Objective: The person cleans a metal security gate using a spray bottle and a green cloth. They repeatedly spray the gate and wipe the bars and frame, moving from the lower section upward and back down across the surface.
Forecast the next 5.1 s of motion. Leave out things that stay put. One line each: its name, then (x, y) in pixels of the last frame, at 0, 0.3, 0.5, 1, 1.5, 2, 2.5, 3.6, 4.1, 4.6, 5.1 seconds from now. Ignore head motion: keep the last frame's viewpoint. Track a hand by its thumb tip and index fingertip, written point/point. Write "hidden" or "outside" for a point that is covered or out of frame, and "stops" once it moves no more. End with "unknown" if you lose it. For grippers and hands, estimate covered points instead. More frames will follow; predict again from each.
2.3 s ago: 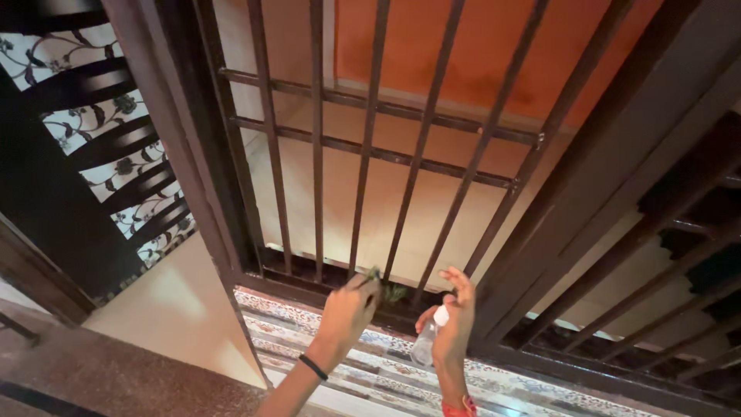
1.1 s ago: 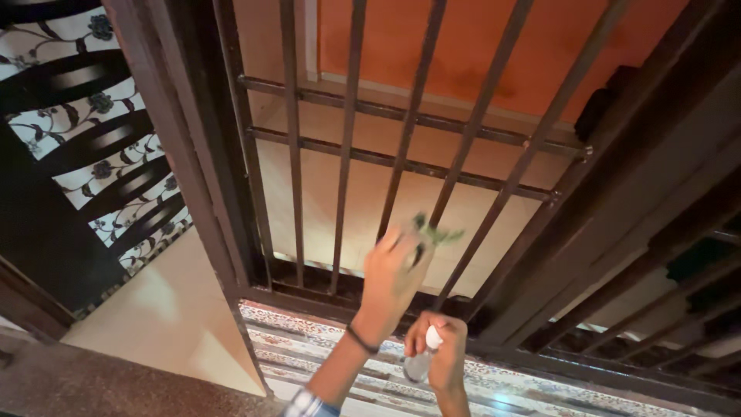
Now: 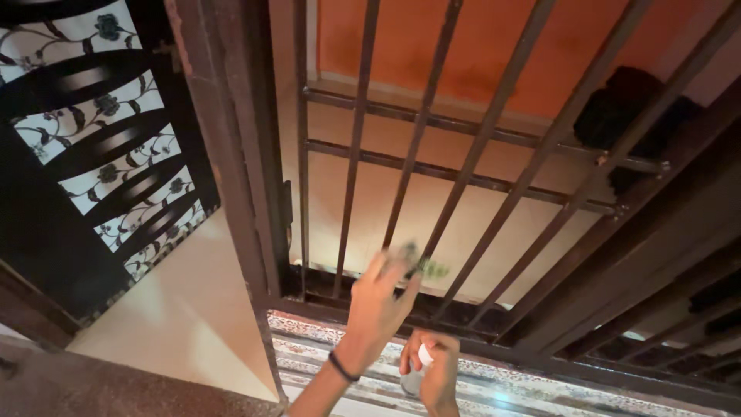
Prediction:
green cloth: (419, 264) (426, 235) (397, 311) (382, 228) (334, 184) (331, 284) (398, 216) (479, 257) (444, 329) (486, 306) (608, 241)
small clear spray bottle: (416, 375) (404, 378) (401, 371) (377, 391) (419, 338) (439, 333) (429, 372) (481, 382) (477, 371) (483, 388) (512, 402)
left hand: (416, 276)/(413, 258) (427, 251)/(425, 239) (397, 313)/(397, 303) (383, 244)/(374, 234) (332, 206)/(314, 176) (330, 298)/(328, 284) (395, 237)/(392, 219) (455, 278)/(480, 260) (436, 336)/(455, 317) (476, 322)/(499, 306) (581, 260)/(616, 241)
right hand: (428, 340)/(423, 360) (417, 341)/(407, 365) (411, 335)/(405, 362) (384, 348)/(376, 377) (447, 296)/(436, 283) (454, 283)/(447, 271) (434, 319)/(427, 311) (478, 342)/(480, 310) (461, 356)/(476, 318) (470, 377)/(473, 333) (502, 380)/(505, 344)

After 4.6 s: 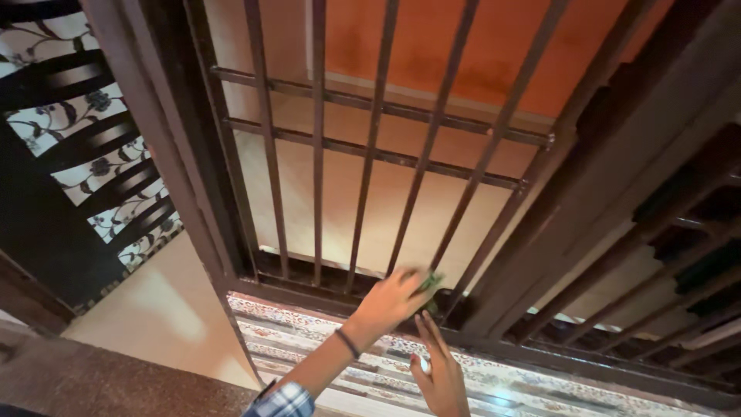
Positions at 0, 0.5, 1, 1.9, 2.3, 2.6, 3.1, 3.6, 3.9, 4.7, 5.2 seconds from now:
green cloth: (426, 283) (524, 214) (458, 281) (427, 188) (379, 260) (354, 174) (314, 182) (307, 269) (266, 127) (218, 146) (240, 232)
small clear spray bottle: (425, 366) (453, 381) (459, 389) (420, 332) (414, 331) stops
left hand: (416, 299)/(437, 283) (502, 234)/(529, 212) (435, 286)/(452, 264) (415, 215)/(432, 194) (387, 269)/(391, 258) (365, 189)/(367, 176) (316, 204)/(315, 189) (317, 272)/(322, 263) (270, 144)/(259, 124) (237, 139)/(226, 132) (257, 229)/(244, 218)
right hand: (414, 355)/(421, 313) (445, 359)/(453, 326) (463, 356)/(463, 330) (427, 279)/(424, 287) (428, 284)/(428, 291) (422, 285)/(423, 289) (429, 283)/(425, 289) (429, 280)/(426, 287) (428, 282)/(425, 290) (433, 286)/(431, 294) (432, 284)/(430, 293)

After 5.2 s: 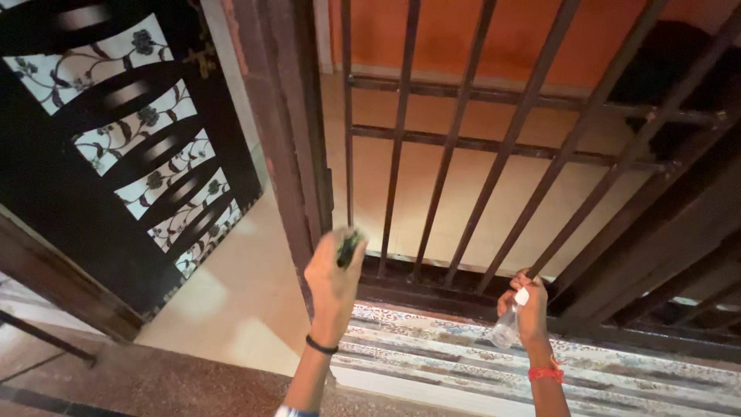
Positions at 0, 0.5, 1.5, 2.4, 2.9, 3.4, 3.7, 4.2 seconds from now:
green cloth: (347, 247) (375, 281) (482, 193) (522, 221) (554, 239) (514, 310) (610, 227) (574, 251)
small clear spray bottle: (508, 323) (499, 332) (487, 314) (486, 358) (533, 362) (559, 368) (544, 398) (559, 384)
left hand: (362, 241)/(349, 232) (386, 272)/(380, 267) (484, 205)/(478, 192) (532, 233)/(538, 224) (559, 255)/(553, 241) (525, 311)/(520, 306) (602, 246)/(597, 217) (573, 274)/(586, 258)
right hand: (522, 274)/(521, 282) (524, 285)/(524, 275) (492, 265)/(487, 264) (505, 309)/(481, 288) (562, 321)/(532, 294) (596, 337)/(576, 303) (574, 360)/(554, 328) (586, 345)/(561, 318)

